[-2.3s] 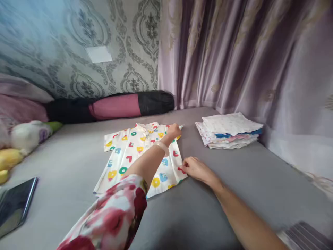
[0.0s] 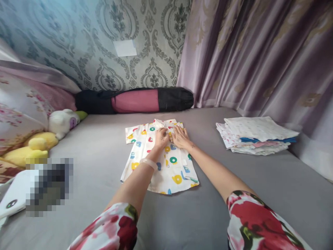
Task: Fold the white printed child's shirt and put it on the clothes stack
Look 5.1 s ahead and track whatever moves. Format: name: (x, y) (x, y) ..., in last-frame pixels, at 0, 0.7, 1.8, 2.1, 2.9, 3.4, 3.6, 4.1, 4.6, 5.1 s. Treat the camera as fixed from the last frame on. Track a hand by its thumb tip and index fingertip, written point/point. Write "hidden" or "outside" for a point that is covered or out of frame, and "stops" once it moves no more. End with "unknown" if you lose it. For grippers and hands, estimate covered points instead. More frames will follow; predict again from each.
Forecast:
left hand: (167, 134)/(169, 130) (167, 135)/(169, 130) (171, 136)/(175, 132) (176, 137)/(177, 138) (163, 134)/(165, 131) (152, 163)/(147, 153) (151, 164)/(145, 154) (150, 165)/(145, 154) (151, 164)/(145, 154) (151, 165)/(148, 153)
right hand: (172, 134)/(174, 128) (173, 129)/(176, 123) (185, 124)/(183, 122) (185, 122)/(183, 121) (172, 127)/(176, 124) (171, 130)/(176, 125) (170, 128)/(176, 125) (168, 127)/(172, 123) (161, 127)/(163, 122) (151, 128)/(153, 123)

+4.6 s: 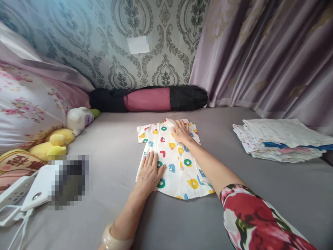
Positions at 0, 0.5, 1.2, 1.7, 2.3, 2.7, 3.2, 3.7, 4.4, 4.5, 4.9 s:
left hand: (163, 166)/(157, 154) (164, 167)/(160, 154) (175, 175)/(170, 160) (168, 170)/(163, 157) (144, 160)/(141, 157) (144, 160)/(142, 161) (143, 159)/(142, 162) (141, 160)/(142, 158) (138, 158)/(140, 159) stops
right hand: (173, 127)/(175, 122) (162, 127)/(164, 122) (179, 136)/(181, 130) (182, 151)/(182, 141) (175, 141)/(176, 135) (173, 132)/(174, 130) (173, 134)/(176, 130) (171, 132)/(173, 126) (140, 136)/(145, 130) (141, 137)/(145, 130) (133, 138)/(138, 138)

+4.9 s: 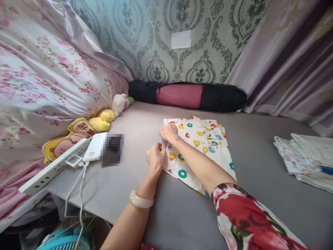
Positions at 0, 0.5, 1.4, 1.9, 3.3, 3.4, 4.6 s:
white child's shirt with colorful print: (198, 151) (198, 153) (203, 155) stops
left hand: (163, 145)/(164, 147) (168, 146)/(166, 149) (180, 156)/(180, 155) (186, 158)/(186, 157) (192, 164)/(190, 151) (192, 165)/(191, 152) (193, 166)/(192, 153)

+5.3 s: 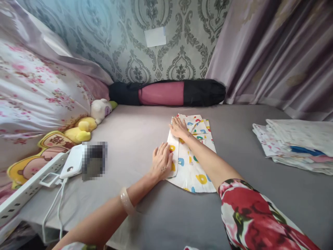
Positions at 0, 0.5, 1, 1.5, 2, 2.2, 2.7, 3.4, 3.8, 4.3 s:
left hand: (170, 155)/(171, 147) (161, 151)/(163, 144) (157, 151)/(161, 144) (163, 150)/(168, 145) (176, 134)/(180, 131) (177, 130)/(179, 127) (177, 126)/(178, 122) (175, 125)/(177, 121) (171, 123)/(175, 119) (178, 126)/(180, 122)
right hand: (171, 125)/(173, 119) (169, 131)/(171, 125) (163, 155)/(164, 145) (177, 142)/(176, 134) (193, 126)/(194, 121) (193, 127)/(194, 121) (191, 126)/(196, 120) (187, 131)/(185, 120) (184, 133)/(179, 131) (179, 132)/(180, 124)

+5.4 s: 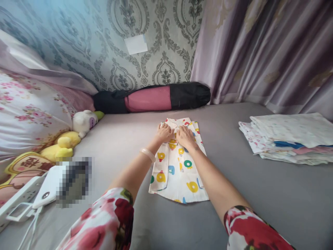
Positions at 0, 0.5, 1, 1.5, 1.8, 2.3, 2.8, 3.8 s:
left hand: (173, 130)/(171, 128) (178, 131)/(174, 126) (177, 132)/(176, 128) (174, 139)/(170, 131) (175, 145)/(170, 137) (172, 168)/(169, 155) (163, 172)/(161, 160) (158, 175)/(160, 172)

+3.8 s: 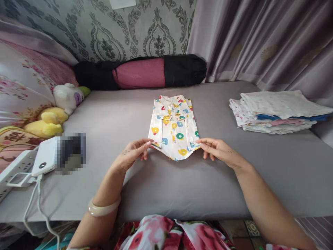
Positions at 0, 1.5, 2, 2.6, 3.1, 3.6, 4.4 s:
white child's shirt with colorful print: (174, 128) (173, 121) stops
left hand: (153, 143)/(155, 142) (166, 143)/(166, 131) (170, 137)/(169, 126) (168, 136)/(169, 125) (168, 137)/(169, 126) (163, 135)/(164, 125) (172, 138)/(172, 127)
right hand: (199, 144)/(195, 143) (183, 146)/(178, 134) (172, 144)/(168, 134) (174, 140)/(169, 132) (177, 139)/(169, 130) (182, 135)/(178, 125) unknown

